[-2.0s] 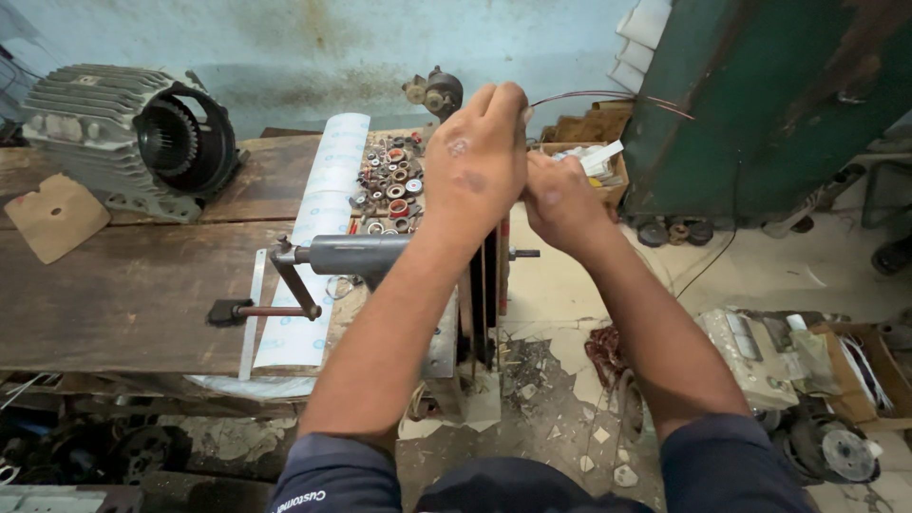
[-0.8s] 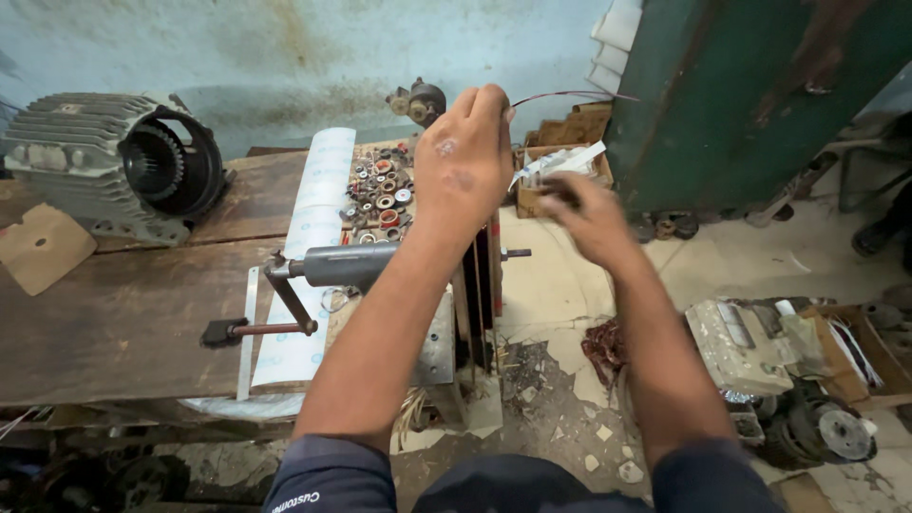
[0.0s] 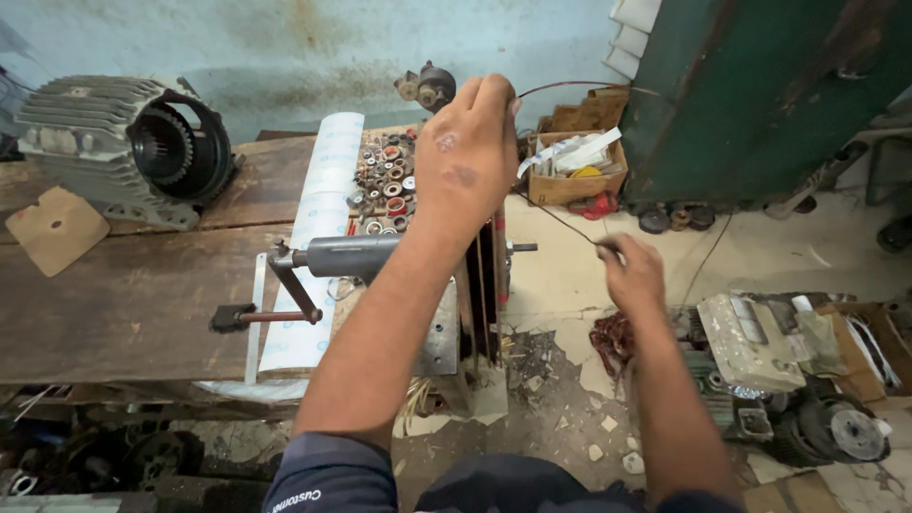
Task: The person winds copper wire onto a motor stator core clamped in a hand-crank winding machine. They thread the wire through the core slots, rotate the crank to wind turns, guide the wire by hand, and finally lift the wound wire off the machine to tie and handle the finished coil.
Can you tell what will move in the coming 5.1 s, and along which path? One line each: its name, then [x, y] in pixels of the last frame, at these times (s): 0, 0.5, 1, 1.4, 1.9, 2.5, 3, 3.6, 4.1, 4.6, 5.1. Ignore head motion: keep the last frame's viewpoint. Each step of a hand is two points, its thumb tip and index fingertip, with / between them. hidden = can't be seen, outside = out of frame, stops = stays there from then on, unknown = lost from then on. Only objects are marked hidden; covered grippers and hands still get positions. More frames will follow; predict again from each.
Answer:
doubled copper wire strands: [577, 83] [605, 76] [589, 89] [597, 82] [610, 122] outside outside outside outside outside outside
left hand: [512, 106]/[502, 105] [511, 105]/[504, 104] [510, 98]/[498, 98] [505, 99]/[495, 100] [567, 115]/[555, 102] outside outside outside [857, 109]/[857, 89] [788, 43]/[783, 24] [819, 43]/[781, 6]
right hand: [598, 247]/[602, 241] [627, 290]/[622, 281] [593, 248]/[571, 243] [563, 210]/[557, 171] [574, 186]/[553, 185] [536, 143]/[526, 123] [521, 142]/[504, 145] [505, 121]/[500, 114] [471, 115]/[475, 96] [454, 151]/[471, 118] [456, 169]/[482, 118]

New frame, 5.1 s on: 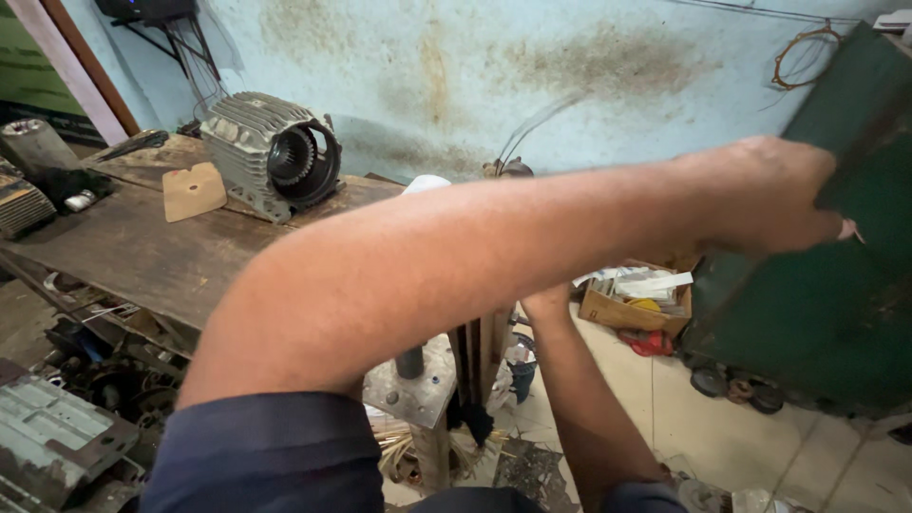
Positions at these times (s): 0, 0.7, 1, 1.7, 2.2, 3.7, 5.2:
doubled copper wire strands: [549, 114] [655, 148] [647, 144] [636, 135] [629, 126] hidden [638, 116]
left hand: [839, 233]/[815, 195] [848, 137]/[849, 97] [837, 108]/[819, 76] [833, 96]/[801, 72] [853, 92]/[811, 72] [880, 88]/[823, 79] outside/[838, 24]
right hand: [501, 244]/[537, 211] [505, 232]/[508, 222] [505, 233]/[486, 225] [558, 239]/[556, 230] [549, 194]/[571, 183] [544, 194]/[590, 174] [575, 212]/[574, 207]

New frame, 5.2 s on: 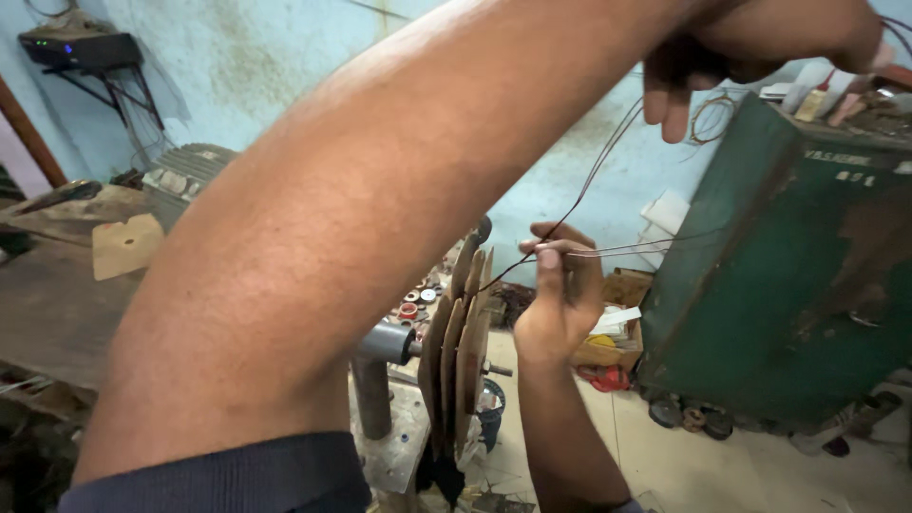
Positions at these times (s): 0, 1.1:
doubled copper wire strands: [598, 161] [554, 96]
left hand: [843, 67]/[758, 85] [777, 0]/[635, 29]
right hand: [546, 252]/[544, 247] [511, 174]/[520, 152]

